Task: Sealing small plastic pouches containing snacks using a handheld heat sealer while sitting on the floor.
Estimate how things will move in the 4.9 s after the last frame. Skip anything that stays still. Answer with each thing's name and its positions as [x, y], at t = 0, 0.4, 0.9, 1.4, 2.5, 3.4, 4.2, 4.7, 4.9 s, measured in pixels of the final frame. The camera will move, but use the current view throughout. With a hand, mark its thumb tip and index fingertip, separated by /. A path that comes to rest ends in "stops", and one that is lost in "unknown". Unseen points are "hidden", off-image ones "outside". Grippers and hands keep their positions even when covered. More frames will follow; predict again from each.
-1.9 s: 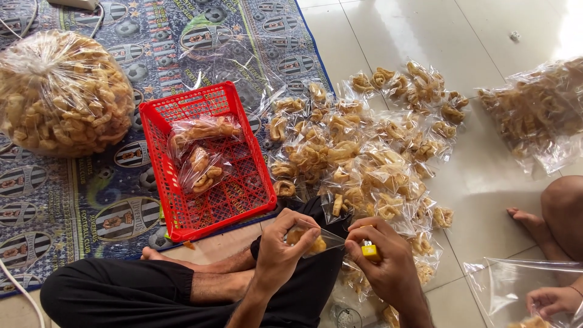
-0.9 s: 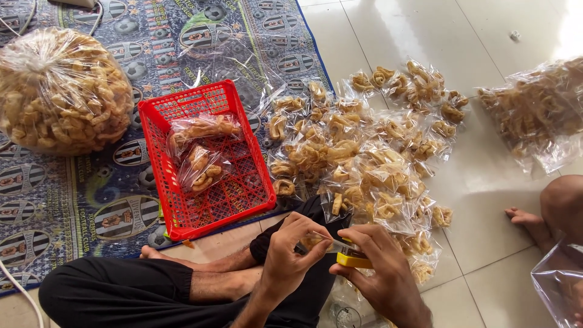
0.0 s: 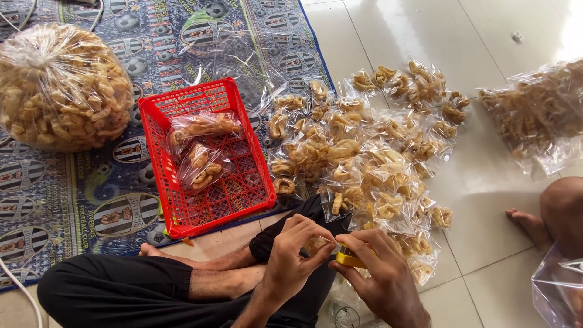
yellow handheld heat sealer: [350, 257] [347, 257] [346, 257] [349, 256] [401, 238] [355, 242] [337, 266] [383, 260] [391, 257]
small clear snack pouch: [315, 244] [315, 246] [314, 246] [314, 247] [359, 227] hidden hidden hidden hidden
small clear snack pouch: [197, 158] [197, 158] [197, 158] [197, 158] [197, 158] [196, 153] [309, 245] [329, 253] [331, 247]
left hand: [338, 244]/[330, 242] [339, 246]/[332, 242] [337, 245]/[331, 242] [336, 248]/[333, 246] [295, 212]/[292, 199] [184, 167]/[188, 160] [301, 237]/[300, 239] [286, 241]/[323, 225] [317, 251]/[324, 236]
right hand: [331, 265]/[338, 239] [331, 267]/[335, 236] [330, 266]/[336, 238] [332, 264]/[338, 240] [386, 226]/[388, 221] [339, 235]/[340, 224] [318, 254]/[321, 239] [357, 244]/[357, 245] [369, 241]/[365, 242]

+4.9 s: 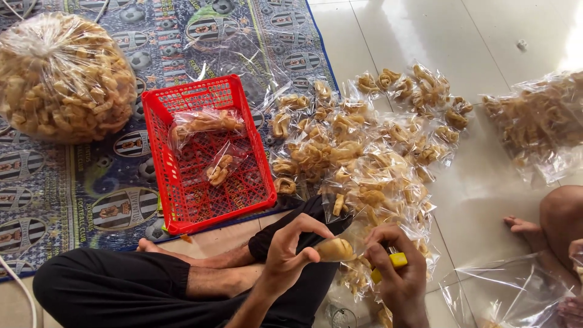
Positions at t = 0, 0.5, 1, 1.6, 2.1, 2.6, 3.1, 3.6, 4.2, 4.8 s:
yellow handheld heat sealer: [394, 261] [392, 250] [381, 246] [385, 255] [385, 255] [386, 256] [392, 252] [364, 259] stops
small clear snack pouch: [335, 250] [334, 250] [327, 254] [326, 261] [324, 267] [328, 253] [322, 235] [330, 242] [319, 239] [319, 241]
left hand: [321, 253]/[327, 238] [319, 227]/[321, 228] [315, 226]/[314, 228] [313, 226]/[315, 229] [311, 229]/[313, 233] [306, 228]/[313, 234] [308, 226]/[306, 221] [333, 245]/[333, 240] [318, 232]/[316, 234] [338, 250]/[336, 238]
right hand: [372, 244]/[368, 245] [369, 236]/[368, 241] [353, 237]/[355, 239] [355, 243]/[354, 246] [356, 241]/[352, 237] [357, 241]/[356, 241] [366, 235]/[364, 234] [339, 251]/[338, 239] [344, 245]/[346, 246] [346, 248]/[348, 249]

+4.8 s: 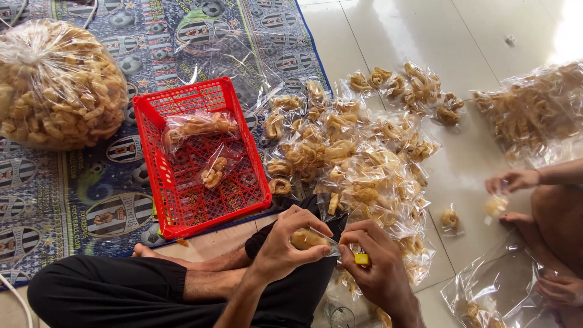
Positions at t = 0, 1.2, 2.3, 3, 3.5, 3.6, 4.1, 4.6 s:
yellow handheld heat sealer: [361, 258] [352, 227] [331, 249] [327, 248] [327, 245] [327, 245] [343, 234] [382, 224]
small clear snack pouch: [310, 241] [298, 237] [296, 240] [292, 239] [292, 239] [292, 239] [295, 239] [343, 217]
left hand: [331, 249]/[330, 237] [307, 226]/[307, 229] [319, 238]/[314, 237] [315, 238]/[311, 235] [315, 239]/[311, 235] [315, 239]/[311, 235] [313, 237]/[309, 232] [284, 205]/[280, 193]
right hand: [339, 247]/[341, 248] [367, 201]/[347, 200] [316, 259]/[323, 233] [314, 257]/[319, 231] [315, 256]/[320, 229] [315, 255]/[320, 229] [330, 242]/[328, 223] [368, 219]/[373, 215]

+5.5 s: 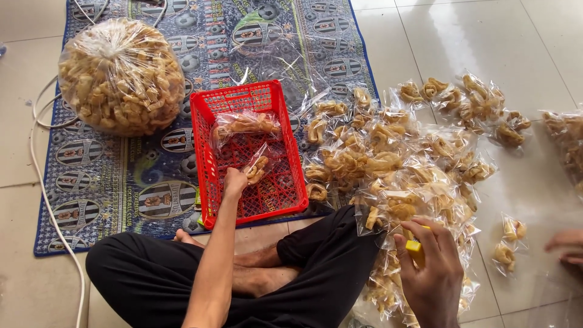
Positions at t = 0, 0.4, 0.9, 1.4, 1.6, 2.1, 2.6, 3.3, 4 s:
yellow handheld heat sealer: [414, 248] [404, 250] [363, 256] [348, 267] [341, 267] [379, 275] [398, 268] [410, 270] [428, 279]
small clear snack pouch: [256, 169] [258, 167] [267, 164] [301, 211] [322, 240] [343, 255] [360, 253] [351, 262] [354, 255]
left hand: [245, 174]/[243, 178] [240, 171]/[241, 164] [257, 160]/[255, 163] [295, 196]/[291, 208] [310, 226]/[300, 236] [334, 245]/[342, 230] [349, 234]/[352, 237] [343, 235]/[343, 236] [342, 237]/[342, 237]
right hand: [396, 239]/[403, 225] [386, 241]/[391, 227] [347, 253]/[351, 238] [334, 262]/[332, 246] [331, 268]/[322, 252] [358, 262]/[361, 264] [370, 263]/[387, 235] [383, 255]/[386, 248] [415, 258]/[399, 242]

